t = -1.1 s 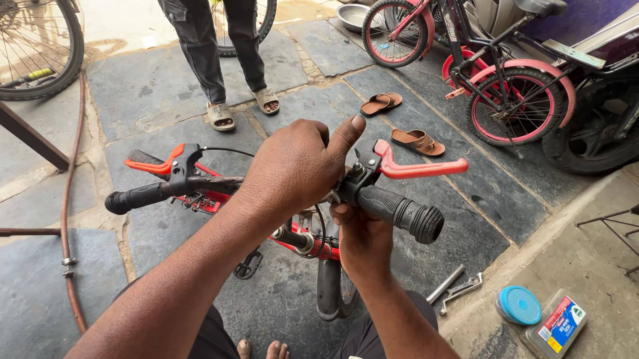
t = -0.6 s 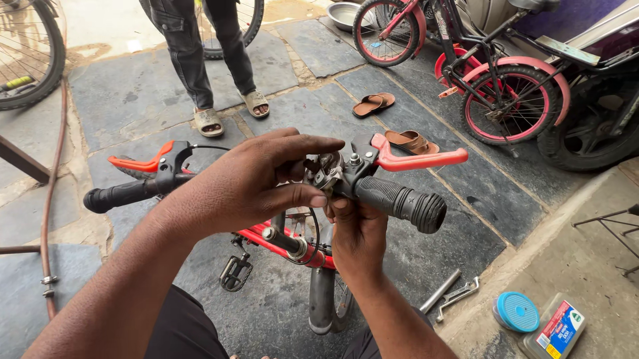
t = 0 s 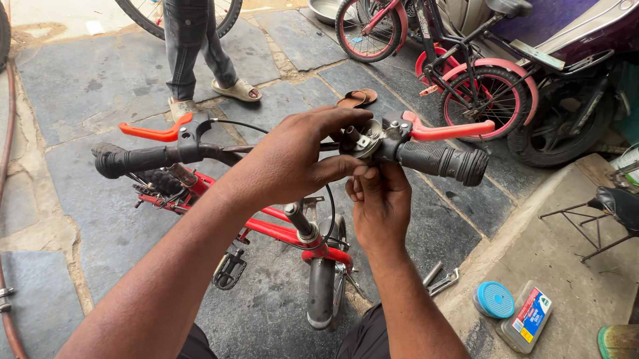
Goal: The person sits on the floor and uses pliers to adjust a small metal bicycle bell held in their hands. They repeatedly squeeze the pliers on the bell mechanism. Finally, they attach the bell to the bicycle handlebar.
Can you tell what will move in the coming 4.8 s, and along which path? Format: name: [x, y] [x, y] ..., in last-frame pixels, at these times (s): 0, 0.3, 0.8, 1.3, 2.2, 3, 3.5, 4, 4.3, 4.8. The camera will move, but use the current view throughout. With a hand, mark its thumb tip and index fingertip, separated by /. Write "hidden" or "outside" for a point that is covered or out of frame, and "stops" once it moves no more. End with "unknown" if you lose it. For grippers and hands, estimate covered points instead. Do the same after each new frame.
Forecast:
small metal bicycle bell: [361, 140] [371, 125] [364, 121] [367, 118] [359, 117] [354, 124] [352, 125] [347, 134] [342, 141] [341, 139]
red child's bicycle without a seat: [290, 235] [289, 236] [279, 238] [287, 237] [219, 231] [222, 228] [213, 227] [221, 217] [235, 223] [245, 221]
left hand: [358, 170]/[367, 114] [366, 151]/[374, 101] [363, 144]/[367, 95] [362, 144]/[360, 94] [358, 132]/[349, 93] [367, 149]/[351, 96] [378, 166]/[357, 100] [343, 149]/[351, 105] [352, 154]/[331, 118] [354, 155]/[329, 130]
right hand: [372, 172]/[362, 165] [378, 149]/[368, 140] [379, 140]/[369, 142] [374, 149]/[371, 123] [395, 95]/[407, 74] [380, 111]/[398, 117] [386, 89]/[402, 95] [380, 84]/[395, 94] [369, 88]/[389, 101] [357, 87]/[381, 96]

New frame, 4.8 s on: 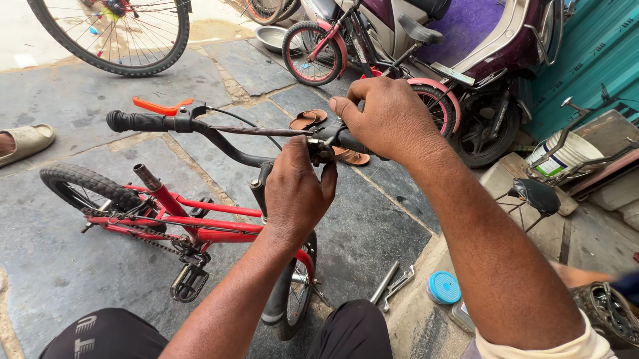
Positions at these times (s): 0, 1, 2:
small metal bicycle bell: [319, 151] [347, 142] [337, 161]
red child's bicycle without a seat: [230, 233] [239, 217] [231, 218]
left hand: [332, 165]/[308, 143] [360, 163]/[334, 120] [340, 182]/[331, 146]
right hand: [334, 104]/[354, 111] [350, 119]/[354, 126] [331, 125]/[340, 124]

